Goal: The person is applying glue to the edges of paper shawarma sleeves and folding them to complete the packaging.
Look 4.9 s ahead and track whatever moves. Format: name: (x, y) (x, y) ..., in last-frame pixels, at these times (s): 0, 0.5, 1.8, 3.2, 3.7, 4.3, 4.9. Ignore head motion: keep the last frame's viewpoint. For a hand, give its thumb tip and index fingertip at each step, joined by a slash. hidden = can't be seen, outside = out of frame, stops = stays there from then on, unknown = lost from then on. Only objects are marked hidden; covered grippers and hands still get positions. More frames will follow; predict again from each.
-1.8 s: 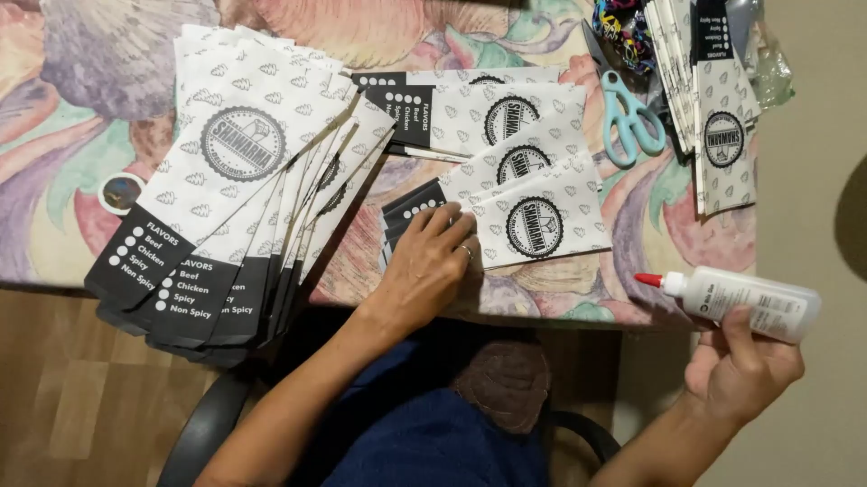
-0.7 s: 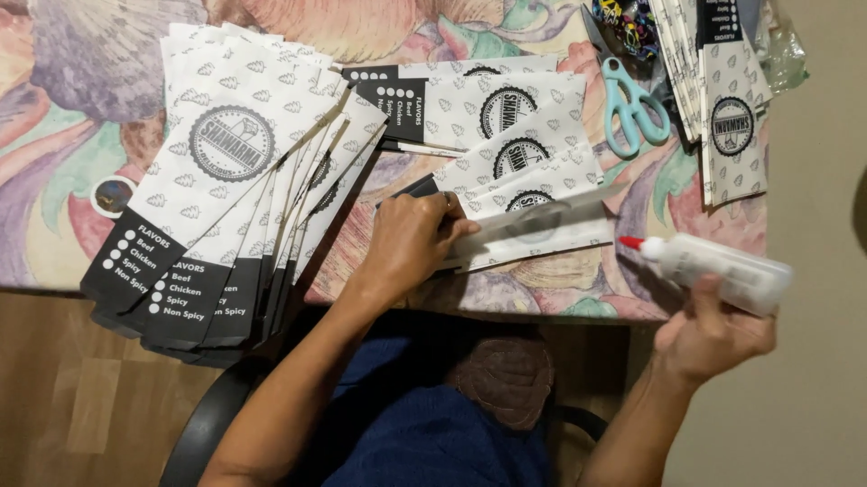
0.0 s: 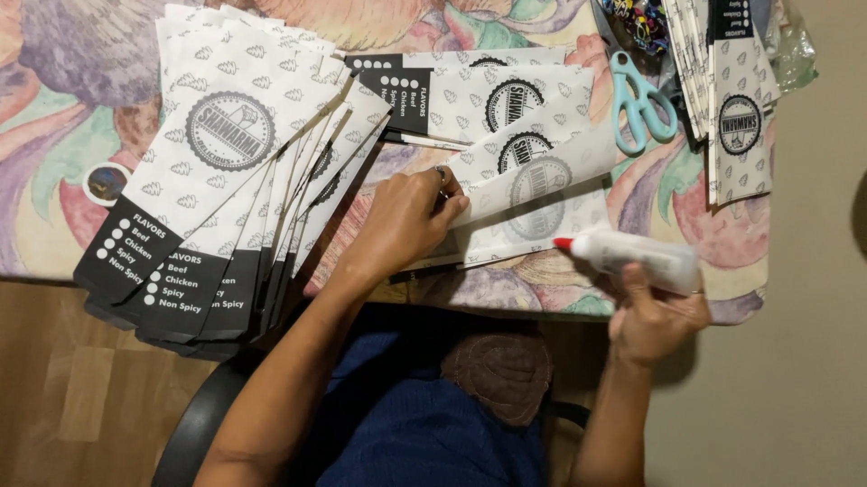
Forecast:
white glue bottle with red tip: (634, 258) (509, 269) (659, 269) (660, 273) (688, 279) (663, 264) (543, 269)
black and white paper shawarma sleeve: (507, 214) (503, 205) (506, 219) (187, 158) stops
black and white paper shawarma sleeve: hidden hidden hidden (492, 234) (484, 234) (487, 229) (481, 220)
left hand: (462, 201)/(455, 210) (456, 198)/(449, 200) (476, 244)/(461, 200) (481, 284)/(442, 254) (448, 274)/(454, 255) (435, 225)/(433, 228) (428, 212)/(423, 214)
right hand: (633, 262)/(660, 259) (495, 277)/(524, 265) (683, 273)/(681, 244) (680, 273)/(682, 248) (709, 285)/(717, 263) (653, 260)/(688, 262) (519, 275)/(560, 261)

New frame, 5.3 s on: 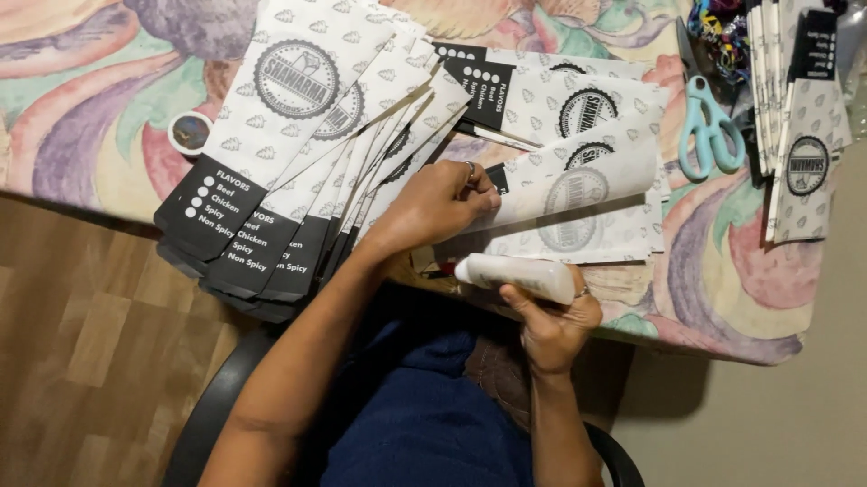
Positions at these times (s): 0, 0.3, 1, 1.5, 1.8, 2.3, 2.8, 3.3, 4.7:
white glue bottle with red tip: (515, 276) (542, 278) (695, 292) (694, 292) (694, 292) (695, 295) (746, 319) (715, 304) (494, 275)
black and white paper shawarma sleeve: (542, 214) (542, 226) (541, 230) (534, 213) (369, 54) (272, 116) stops
black and white paper shawarma sleeve: hidden hidden hidden (578, 244) (578, 244) (578, 244) (560, 242) (560, 232) (547, 220)
left hand: (498, 198)/(490, 205) (501, 224)/(496, 224) (508, 250)/(500, 221) (494, 216)/(500, 204) (268, 68)/(289, 75) (397, 201)/(399, 190) (513, 270)/(519, 249) (516, 211)/(501, 217) (507, 198)/(501, 203)
right hand: (498, 285)/(528, 272) (543, 289)/(562, 262) (720, 294)/(715, 264) (718, 295)/(717, 266) (716, 294)/(716, 269) (717, 296)/(716, 272) (761, 322)/(752, 311) (710, 300)/(750, 313) (477, 286)/(506, 273)

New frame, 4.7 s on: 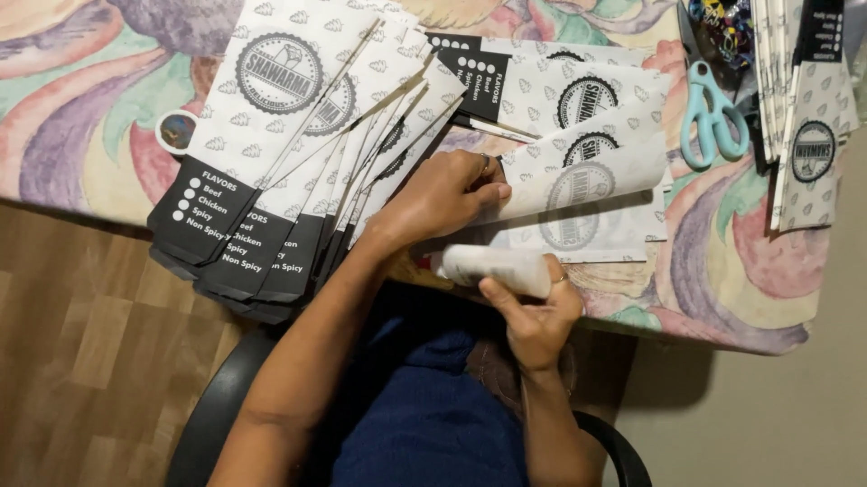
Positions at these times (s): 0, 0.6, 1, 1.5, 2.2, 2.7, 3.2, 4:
white glue bottle with red tip: (492, 269) (644, 297) (696, 300) (696, 302) (714, 309) (753, 330) (715, 314) (614, 292)
black and white paper shawarma sleeve: (545, 211) (540, 230) (542, 227) (528, 163) (270, 109) stops
black and white paper shawarma sleeve: hidden hidden hidden (566, 229) (566, 229) (551, 241) (555, 236) (552, 222)
left hand: (504, 189)/(498, 195) (500, 252)/(498, 251) (496, 256)/(493, 205) (462, 159)/(463, 163) (512, 244)/(516, 245) (509, 258)/(523, 245) (513, 214)/(503, 218) (520, 192)/(505, 198)
right hand: (475, 280)/(504, 267) (669, 302)/(665, 264) (727, 306)/(718, 271) (723, 306)/(711, 271) (747, 319)/(733, 278) (762, 333)/(780, 319) (710, 310)/(742, 324) (595, 300)/(650, 296)

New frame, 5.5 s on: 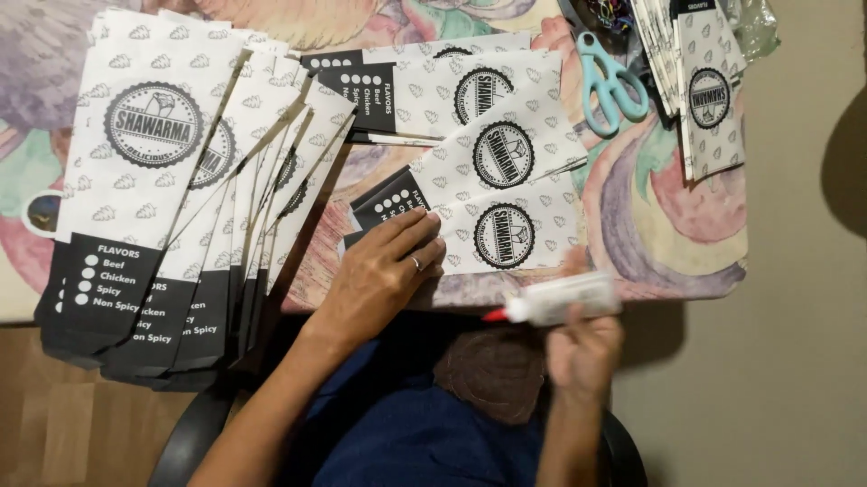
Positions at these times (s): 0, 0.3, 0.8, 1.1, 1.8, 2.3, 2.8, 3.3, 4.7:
white glue bottle with red tip: (561, 300) (577, 301) (582, 302) (582, 302) (582, 303) (580, 303) (645, 310) (677, 271) (509, 264)
black and white paper shawarma sleeve: (470, 239) (471, 241) (469, 251) (466, 251) (132, 117) (141, 166) stops
black and white paper shawarma sleeve: (469, 170) (469, 170) (469, 170) (469, 170) (469, 170) (469, 170) (476, 218) (477, 219) (464, 212)
left hand: (440, 261)/(444, 246) (440, 257)/(440, 221) (317, 205)/(341, 189) (438, 234)/(422, 207) outside (322, 229)/(331, 217) (438, 247)/(438, 222) (421, 229)/(421, 215) (424, 203)/(414, 199)
right hand: (572, 302)/(584, 265) (588, 304)/(598, 263) (593, 306)/(600, 264) (593, 306)/(600, 264) (593, 305)/(599, 265) (591, 307)/(599, 265) (655, 317)/(651, 288) (661, 266)/(705, 272) (489, 271)/(527, 258)

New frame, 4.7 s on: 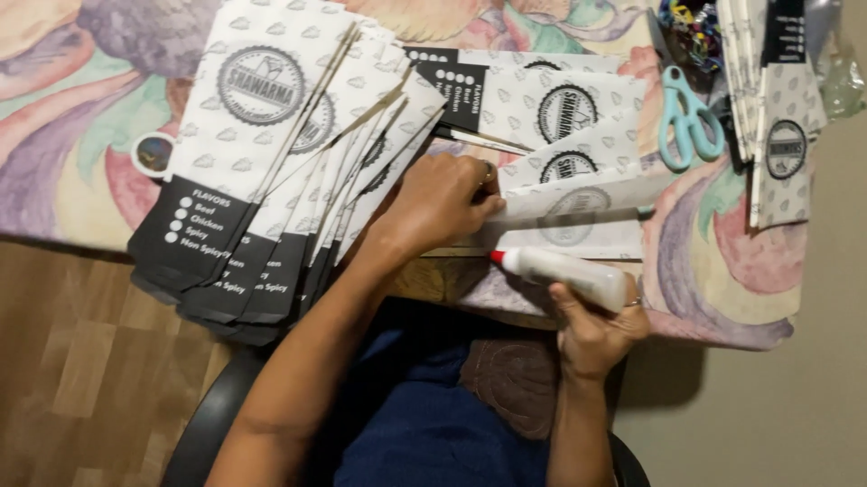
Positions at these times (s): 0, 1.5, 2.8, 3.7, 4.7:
white glue bottle with red tip: (566, 276) (670, 291) (588, 319) (680, 307) (698, 318)
black and white paper shawarma sleeve: (542, 216) (536, 222) (497, 242) (499, 253) (258, 143)
black and white paper shawarma sleeve: (535, 169) (535, 169) (535, 169) (535, 169) (537, 199)
left hand: (496, 202)/(484, 197) (502, 239)/(501, 198) (463, 249)/(496, 214) (469, 244)/(448, 239) (501, 240)/(515, 190)
right hand: (545, 280)/(586, 272) (704, 294)/(684, 260) (614, 315)/(588, 265) (712, 309)/(689, 272) (740, 328)/(703, 287)

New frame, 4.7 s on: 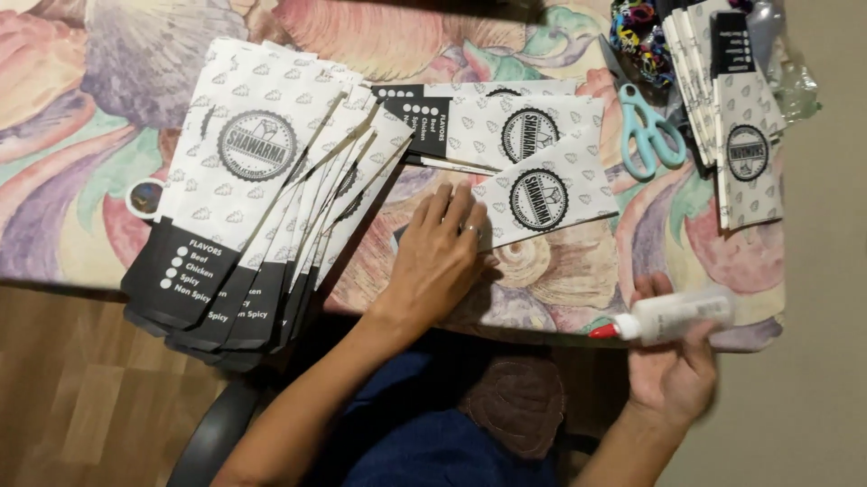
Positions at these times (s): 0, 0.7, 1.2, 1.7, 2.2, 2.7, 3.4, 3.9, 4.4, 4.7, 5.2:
white glue bottle with red tip: (673, 317) (713, 314) (695, 285) (674, 287) (542, 289) (468, 288) (531, 350) (649, 303) (622, 293) (627, 293) (634, 302)
black and white paper shawarma sleeve: (508, 211) (511, 242) (514, 234) (512, 231) (512, 224) (510, 225) (512, 240) (512, 239) (513, 242) stops
left hand: (472, 252)/(479, 203) (477, 237)/(469, 243) (472, 227)/(458, 231) (475, 220)/(458, 227) (470, 211)/(461, 214) (473, 217)/(463, 214) (458, 285)/(497, 261) (487, 298)/(497, 267) (483, 298)/(496, 272) (439, 307)/(449, 277) (510, 333)/(528, 263)
right hand: (710, 323)/(677, 286) (709, 308)/(746, 324) (691, 277)/(723, 292) (670, 281)/(706, 287) (526, 296)/(560, 289) (463, 297)/(486, 280) (535, 356)/(538, 298) (677, 305)/(673, 267) (646, 289)/(632, 255) (649, 288)/(632, 256) (660, 299)/(646, 264)

